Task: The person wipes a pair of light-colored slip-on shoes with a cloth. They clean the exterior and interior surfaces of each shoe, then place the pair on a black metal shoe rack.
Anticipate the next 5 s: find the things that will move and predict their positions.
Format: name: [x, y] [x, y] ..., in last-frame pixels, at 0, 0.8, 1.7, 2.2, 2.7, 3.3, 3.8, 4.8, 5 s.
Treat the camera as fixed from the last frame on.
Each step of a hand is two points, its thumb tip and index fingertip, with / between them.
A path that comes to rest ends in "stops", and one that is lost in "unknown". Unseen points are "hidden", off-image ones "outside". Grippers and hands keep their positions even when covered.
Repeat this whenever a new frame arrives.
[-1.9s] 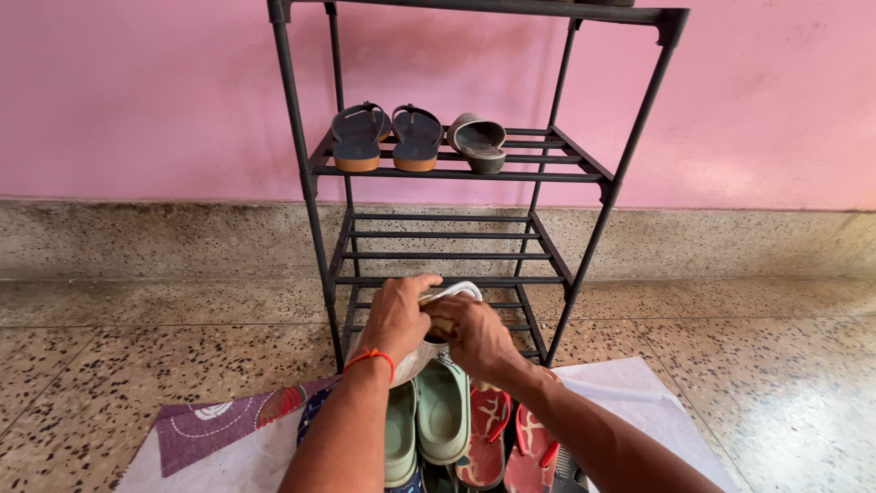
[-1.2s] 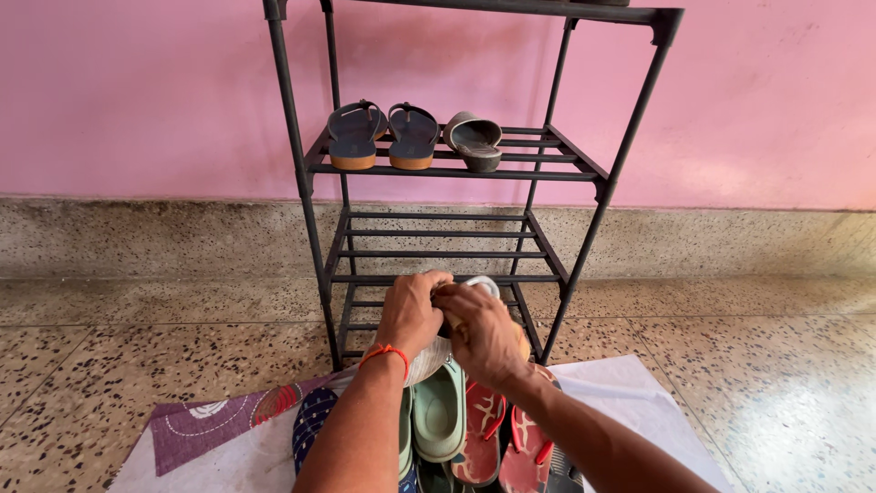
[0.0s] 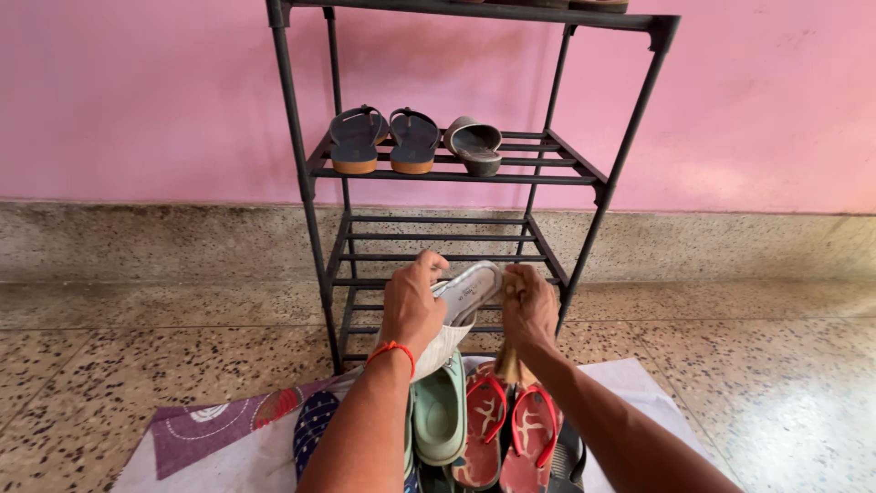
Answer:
light grey slip-on shoe: [443, 312] [442, 319] [444, 313] [427, 339] [400, 320] [419, 328] [417, 311] [431, 333] [422, 341]
tan wiping cloth: [511, 331] [515, 322] [517, 401] [486, 326] [444, 348] [459, 355] [453, 349] [462, 303] [455, 307]
left hand: [432, 292]/[442, 265] [435, 296]/[451, 274] [424, 263]/[446, 219] [398, 278]/[400, 250] [383, 278]/[383, 241] [406, 295]/[420, 249] [412, 277]/[424, 237] [450, 276]/[426, 224] [419, 287]/[421, 238]
right hand: [514, 279]/[509, 273] [517, 262]/[516, 266] [469, 375]/[457, 369] [487, 294]/[477, 282] [435, 397]/[401, 357] [441, 404]/[408, 368] [429, 381]/[406, 345] [470, 319]/[461, 274] [461, 322]/[455, 283]

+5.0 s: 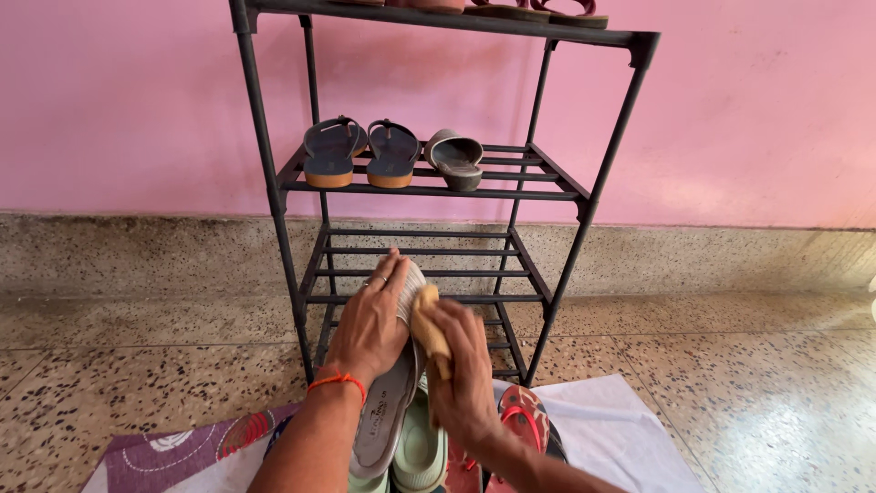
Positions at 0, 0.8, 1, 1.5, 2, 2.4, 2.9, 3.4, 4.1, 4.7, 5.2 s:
light grey slip-on shoe: [397, 362] [404, 351] [414, 349] [383, 346] [391, 359] [409, 349] [407, 349] [391, 352] [385, 348] [409, 352] [379, 355]
tan wiping cloth: [430, 329] [434, 289] [438, 280] [421, 388] [406, 323] [440, 285] [444, 285] [420, 333] [472, 313] [453, 317] [399, 355]
left hand: [394, 304]/[397, 253] [385, 308]/[408, 265] [398, 303]/[411, 259] [357, 296]/[373, 252] [409, 304]/[406, 256] [389, 299]/[420, 264] [395, 310]/[420, 277] [404, 304]/[404, 274] [393, 294]/[404, 271] [398, 316]/[424, 289] [378, 298]/[391, 273]
right hand: [436, 344]/[430, 304] [439, 302]/[431, 286] [448, 290]/[435, 269] [410, 394]/[411, 371] [414, 347]/[393, 305] [445, 284]/[432, 261] [452, 292]/[434, 274] [422, 364]/[408, 335] [497, 287]/[487, 281] [457, 303]/[438, 282] [405, 386]/[390, 352]

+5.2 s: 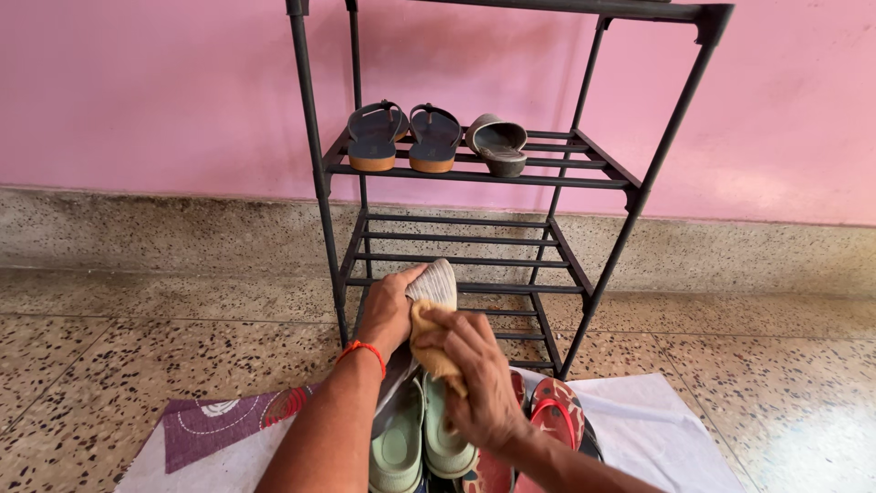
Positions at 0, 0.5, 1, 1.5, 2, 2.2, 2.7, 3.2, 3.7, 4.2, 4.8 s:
light grey slip-on shoe: [412, 345] [431, 345] [418, 333] [426, 345] [439, 348] [414, 347] [441, 345] [418, 339] [445, 341] [420, 339] [436, 337]
tan wiping cloth: [434, 345] [473, 304] [426, 389] [450, 336] [480, 315] [436, 334] [489, 311] [438, 349] [497, 311] [436, 325] [466, 310]
left hand: [413, 289]/[426, 265] [424, 302]/[448, 279] [406, 297]/[423, 262] [427, 295]/[441, 272] [426, 315]/[454, 288] [424, 297]/[432, 274] [434, 315]/[462, 292] [426, 280]/[440, 274] [439, 307]/[464, 287] [427, 274]/[443, 266] [431, 289]/[449, 269]
right hand: [439, 377]/[425, 342] [483, 305]/[462, 286] [421, 401]/[432, 380] [464, 364]/[445, 323] [479, 303]/[464, 283] [448, 375]/[428, 337] [503, 307]/[477, 277] [452, 393]/[422, 359] [501, 297]/[477, 280] [456, 366]/[428, 329] [483, 331]/[459, 314]

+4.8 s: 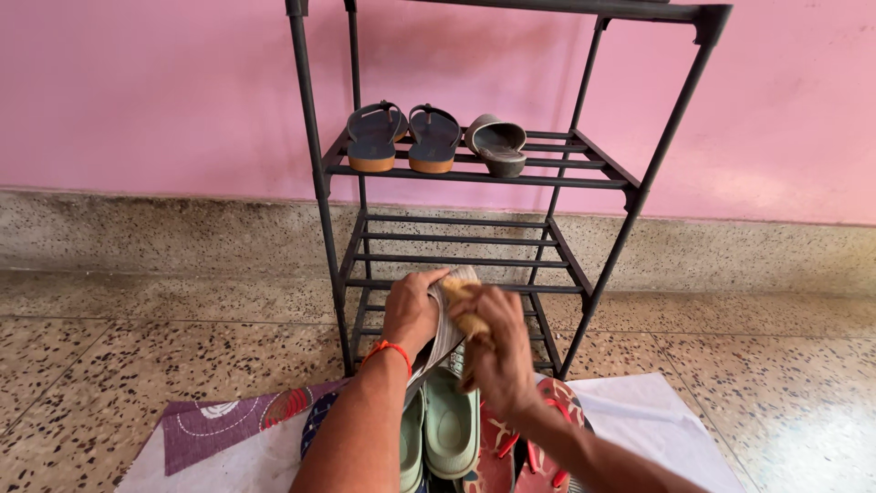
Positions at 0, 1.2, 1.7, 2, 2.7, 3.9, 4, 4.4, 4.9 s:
light grey slip-on shoe: [435, 338] [445, 339] [421, 340] [447, 336] [438, 339] [447, 332] [435, 334] [410, 338] [436, 339]
tan wiping cloth: [465, 311] [496, 305] [439, 326] [508, 313] [462, 319] [494, 314] [471, 289] [432, 335] [502, 333]
left hand: [430, 290]/[448, 270] [439, 308]/[469, 285] [430, 287]/[444, 272] [447, 305]/[474, 286] [445, 289]/[455, 271] [438, 303]/[464, 278] [435, 291]/[452, 268] [405, 289]/[424, 271] [427, 313]/[462, 295]
right hand: [483, 332]/[458, 315] [496, 283]/[486, 267] [461, 361]/[429, 320] [510, 281]/[493, 269] [463, 332]/[453, 304] [502, 287]/[482, 267] [491, 314]/[460, 285] [444, 378]/[410, 333] [507, 296]/[490, 283]

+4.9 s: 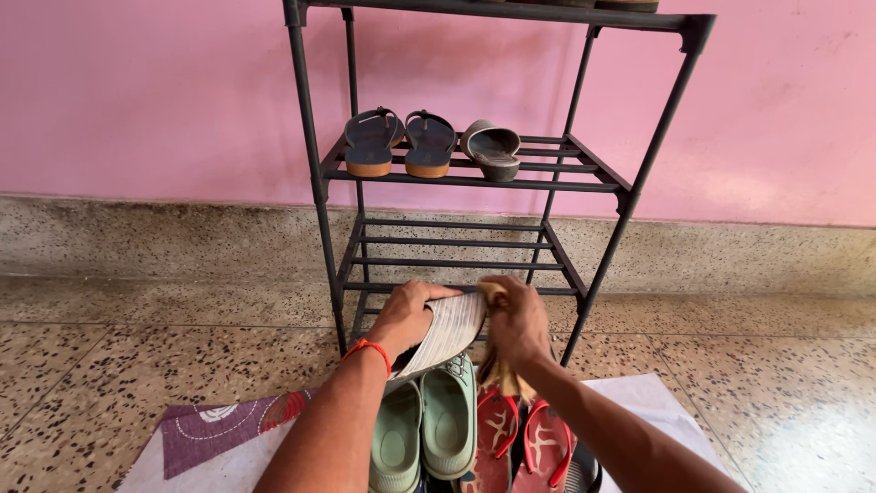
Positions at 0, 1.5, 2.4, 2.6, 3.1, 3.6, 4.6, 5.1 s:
light grey slip-on shoe: [433, 340] [441, 313] [430, 322] [424, 326] [427, 320] [439, 316] [418, 330] [433, 322]
tan wiping cloth: [497, 333] [523, 315] [462, 293] [449, 300] [472, 291] [484, 284] [439, 301] [446, 296]
left hand: [424, 314]/[458, 295] [429, 286]/[438, 260] [421, 296]/[427, 280] [416, 301]/[422, 281] [419, 295]/[427, 283] [428, 302]/[434, 282] [413, 311]/[420, 295] [421, 297]/[428, 287]
right hand: [502, 296]/[485, 284] [527, 267]/[529, 262] [461, 301]/[452, 281] [448, 303]/[445, 292] [478, 312]/[464, 281] [487, 277]/[484, 264] [444, 310]/[433, 294] [469, 331]/[448, 300]

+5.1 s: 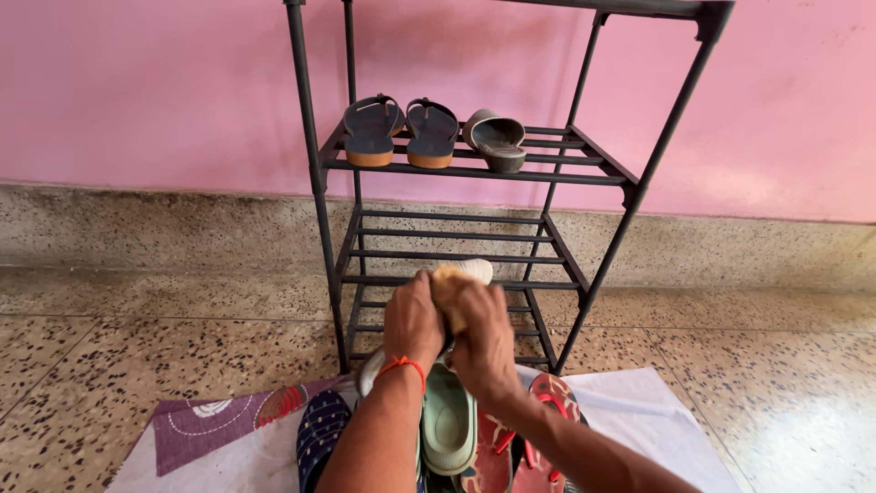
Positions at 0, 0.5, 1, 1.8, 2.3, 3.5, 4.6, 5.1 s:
light grey slip-on shoe: [435, 320] [488, 320] [494, 329] [473, 330] [468, 324] [501, 330] [490, 333] [491, 327]
tan wiping cloth: [450, 294] [540, 297] [544, 295] [506, 298] [534, 299] [563, 372] [527, 321] [536, 311]
left hand: [423, 295]/[430, 285] [470, 305]/[473, 289] [480, 309]/[486, 295] [478, 282]/[482, 290] [470, 303]/[478, 281] [500, 302]/[514, 280] [480, 331]/[475, 334] [488, 320]/[482, 329]
right hand: [474, 331]/[452, 299] [541, 290]/[532, 278] [553, 318]/[537, 281] [513, 311]/[506, 288] [538, 314]/[519, 282] [548, 306]/[548, 301] [517, 341]/[496, 315] [534, 308]/[528, 284]

